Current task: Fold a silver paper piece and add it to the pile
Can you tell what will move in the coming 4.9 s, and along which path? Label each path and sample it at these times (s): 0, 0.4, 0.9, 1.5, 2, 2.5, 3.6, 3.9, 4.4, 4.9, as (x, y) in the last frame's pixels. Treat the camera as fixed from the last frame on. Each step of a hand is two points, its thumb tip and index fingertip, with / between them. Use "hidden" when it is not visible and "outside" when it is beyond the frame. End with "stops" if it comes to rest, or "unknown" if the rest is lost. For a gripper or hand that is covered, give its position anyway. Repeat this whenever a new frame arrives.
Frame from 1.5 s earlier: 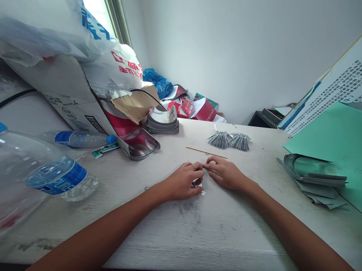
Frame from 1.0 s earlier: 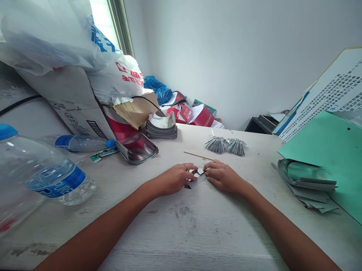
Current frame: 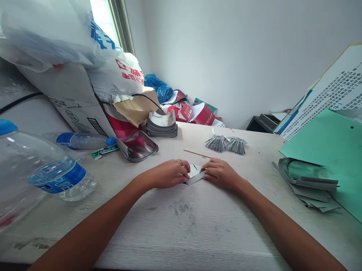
small folded silver paper piece: (195, 175) (195, 175) (195, 175) (195, 174) (198, 172) (199, 168) (199, 163) (199, 162) (199, 165) (197, 168)
left hand: (186, 181)/(189, 185) (187, 183)/(188, 183) (188, 182)/(187, 185) (186, 184)/(185, 187) (187, 180)/(189, 181) (187, 172)/(195, 168) (188, 164)/(187, 160) (188, 164)/(189, 164) (187, 168)/(189, 171) (183, 172)/(189, 173)
right hand: (203, 178)/(205, 179) (204, 177)/(204, 179) (205, 176)/(203, 177) (205, 175)/(203, 177) (207, 172)/(209, 177) (207, 176)/(206, 172) (211, 164)/(207, 165) (211, 163)/(206, 162) (210, 165)/(209, 164) (209, 173)/(206, 176)

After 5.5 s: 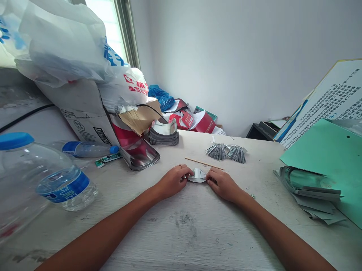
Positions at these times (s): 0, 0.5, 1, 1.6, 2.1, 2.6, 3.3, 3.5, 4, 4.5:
left hand: (183, 180)/(193, 178) (187, 178)/(192, 181) (187, 179)/(192, 181) (188, 177)/(192, 180) (188, 178)/(192, 175) (189, 179)/(192, 174) (192, 177)/(194, 172) (193, 175)/(193, 174) (189, 176)/(189, 182) (192, 181)/(190, 184)

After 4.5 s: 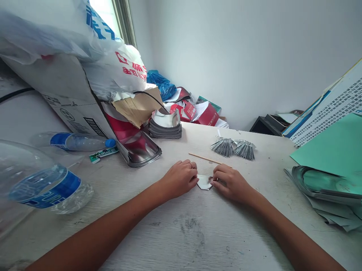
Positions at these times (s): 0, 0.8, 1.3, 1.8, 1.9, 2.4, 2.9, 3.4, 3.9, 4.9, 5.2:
small folded silver paper piece: (204, 181) (205, 184) (208, 184) (209, 185) (209, 184) (207, 184) (209, 182) (211, 182) (215, 182) (214, 181) (212, 184)
left hand: (197, 179)/(195, 182) (200, 180)/(197, 181) (204, 183)/(198, 185) (203, 183)/(196, 185) (203, 184)/(196, 185) (201, 183)/(193, 184) (201, 180)/(194, 182) (201, 177)/(196, 183) (203, 177)/(196, 186) (206, 183)/(203, 192) (210, 186)/(205, 194)
right hand: (212, 184)/(213, 184) (213, 179)/(216, 181) (215, 178)/(220, 179) (216, 177)/(222, 179) (216, 177)/(222, 179) (215, 178)/(221, 180) (217, 178)/(224, 179) (219, 176)/(225, 177) (224, 174)/(231, 176) (216, 178)/(220, 180) (212, 182)/(217, 184)

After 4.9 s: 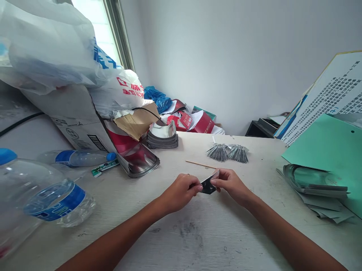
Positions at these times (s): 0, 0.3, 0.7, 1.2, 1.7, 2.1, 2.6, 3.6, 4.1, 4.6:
small folded silver paper piece: (209, 184) (208, 187) (208, 186) (209, 178) (204, 175) (205, 178) (205, 191) (204, 188) (205, 184) (202, 178)
left hand: (202, 187)/(200, 196) (206, 189)/(201, 198) (206, 186)/(202, 195) (204, 178)/(202, 185) (200, 180)/(199, 170) (202, 183)/(198, 182) (200, 191)/(201, 189) (200, 185)/(198, 186) (201, 186)/(200, 188) (200, 184)/(198, 178)
right hand: (211, 181)/(215, 183) (207, 185)/(212, 187) (210, 180)/(217, 186) (215, 174)/(213, 176) (211, 180)/(210, 177) (211, 179)/(210, 177) (211, 185)/(209, 191) (213, 184)/(208, 186) (214, 182)/(213, 186) (211, 183)/(212, 183)

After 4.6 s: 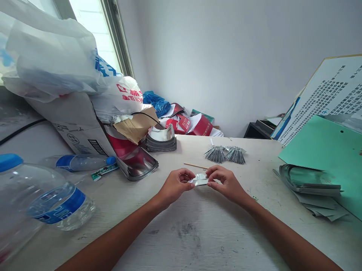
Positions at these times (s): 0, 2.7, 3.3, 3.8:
small folded silver paper piece: (200, 180) hidden (286, 197) (289, 197)
left hand: (197, 186)/(196, 180) (279, 200)/(282, 198) (275, 198)/(278, 198) (279, 199)/(284, 196)
right hand: (208, 184)/(209, 184) (274, 173)/(268, 169) (310, 198)/(300, 184) (315, 195)/(295, 188)

